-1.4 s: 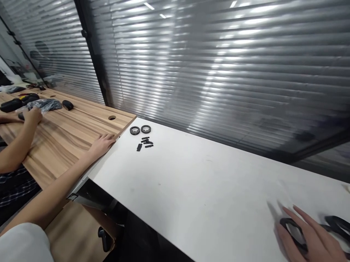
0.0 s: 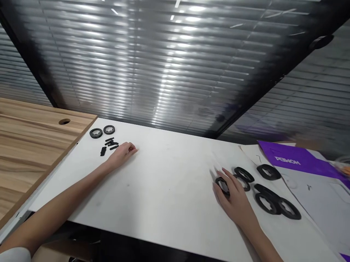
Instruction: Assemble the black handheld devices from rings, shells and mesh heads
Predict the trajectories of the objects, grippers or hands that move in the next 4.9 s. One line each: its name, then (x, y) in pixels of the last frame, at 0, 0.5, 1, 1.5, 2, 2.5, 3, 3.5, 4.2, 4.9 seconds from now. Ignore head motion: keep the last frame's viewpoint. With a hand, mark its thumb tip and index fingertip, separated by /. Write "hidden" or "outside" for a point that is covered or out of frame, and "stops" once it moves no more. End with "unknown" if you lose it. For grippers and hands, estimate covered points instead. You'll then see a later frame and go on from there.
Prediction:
black notched plastic ring: (223, 187) (223, 187) (223, 187) (223, 187) (223, 187) (221, 187) (154, 163) (149, 167) (147, 168) (150, 165)
small orange piece: hidden hidden hidden (145, 159) (142, 166) (145, 168) (145, 166) stops
left hand: (136, 149)/(134, 152) (137, 146)/(136, 151) (141, 157)/(142, 152) (142, 162)/(144, 161) (142, 167)/(143, 167) (143, 168)/(143, 171) (142, 166)/(142, 168) (145, 164)/(145, 165) (142, 163)/(145, 166) (144, 157)/(145, 158)
right hand: (216, 184)/(214, 172) (216, 184)/(214, 172) (215, 184)/(214, 173) (215, 184)/(215, 173) (210, 189)/(218, 173) (211, 181)/(213, 176) (149, 170)/(150, 154) (143, 178)/(144, 154) (138, 178)/(139, 154) (146, 173)/(147, 152)

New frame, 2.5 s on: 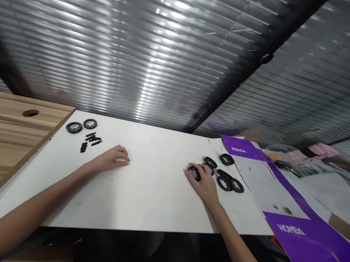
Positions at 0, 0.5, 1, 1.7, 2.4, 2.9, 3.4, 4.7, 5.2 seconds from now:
black notched plastic ring: (194, 173) (138, 157) (133, 161) (132, 162) (135, 158) (139, 159) (141, 157) (137, 156) (136, 155)
small orange piece: (129, 162) (130, 159) (130, 157) (130, 157) (129, 158) (134, 160) (135, 157) hidden (129, 170)
left hand: (128, 162)/(127, 165) (127, 160)/(127, 162) (130, 158)/(130, 159) (126, 158)/(130, 159) (128, 151)/(129, 152) (127, 148)/(128, 149) (128, 148)/(128, 149) (137, 197)/(136, 193) (114, 144)/(111, 139)
right hand: (187, 169)/(188, 164) (133, 163)/(134, 148) (128, 172)/(129, 148) (123, 172)/(124, 148) (130, 167)/(132, 146) (135, 167)/(136, 145) (134, 166)/(136, 144) (133, 164)/(131, 148) (135, 156)/(134, 144)

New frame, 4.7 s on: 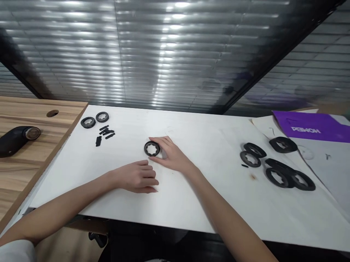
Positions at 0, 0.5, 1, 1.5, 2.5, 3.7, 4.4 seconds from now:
black handheld device with mesh head: (17, 139) (17, 139) (55, 136) (96, 134) (151, 141) (154, 150) (158, 157)
black notched plastic ring: (152, 148) (153, 145) (155, 140) (162, 136) (171, 130) (170, 140) (174, 150)
left hand: (157, 191)/(155, 187) (127, 136)/(124, 132) unknown
right hand: (150, 157)/(147, 140) (151, 148)/(149, 135) (153, 146)/(152, 133) (158, 143)/(161, 132) (168, 139)/(170, 123) (170, 129)/(169, 137) (173, 140)/(160, 135)

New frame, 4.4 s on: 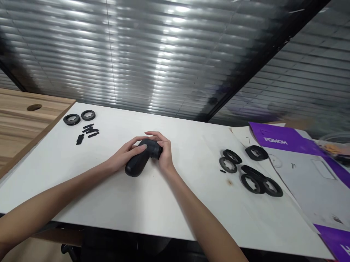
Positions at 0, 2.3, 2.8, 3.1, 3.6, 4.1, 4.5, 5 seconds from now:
black handheld device with mesh head: (141, 157) (133, 160) (131, 156) (132, 156) (130, 155) (132, 156) (134, 147) (134, 145)
black notched plastic ring: (157, 151) (149, 152) (146, 150) (147, 150) (147, 151) (147, 150) (147, 136) (146, 138)
left hand: (146, 144)/(149, 140) (142, 143)/(148, 143) (142, 140)/(143, 153) (140, 139)/(143, 151) (139, 140)/(143, 151) (140, 140)/(144, 150) (137, 136)/(138, 130) (137, 137)/(140, 134)
right hand: (157, 141)/(145, 135) (149, 142)/(139, 147) (146, 142)/(140, 146) (145, 141)/(136, 144) (147, 142)/(138, 144) (146, 141)/(140, 143) (147, 132)/(144, 133) (152, 127)/(141, 140)

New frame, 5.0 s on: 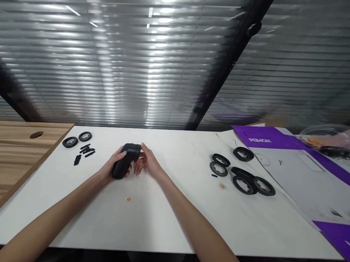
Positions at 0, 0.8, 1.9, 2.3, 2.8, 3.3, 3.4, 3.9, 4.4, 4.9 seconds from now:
black handheld device with mesh head: (125, 159) (124, 160) (123, 160) (123, 160) (121, 158) (124, 157) (124, 158) (126, 159) (130, 164) (128, 164)
black notched plastic ring: (138, 151) (138, 152) (136, 152) (137, 152) (135, 148) (136, 147) (136, 147) (137, 148) (135, 148) (133, 146)
left hand: (129, 151)/(133, 149) (128, 152)/(132, 153) (127, 148)/(132, 153) (125, 147)/(131, 158) (122, 145)/(130, 156) (122, 145)/(131, 157) (123, 145)/(132, 157) (126, 146)/(132, 154) (133, 154)/(134, 150) (127, 148)/(133, 154)
right hand: (141, 141)/(134, 154) (136, 146)/(133, 153) (135, 147)/(131, 148) (135, 148)/(132, 147) (130, 154)/(132, 143) (133, 150)/(133, 144) (134, 149)/(133, 144) (136, 147)/(134, 145) (135, 147)/(134, 147) (134, 149)/(134, 144)

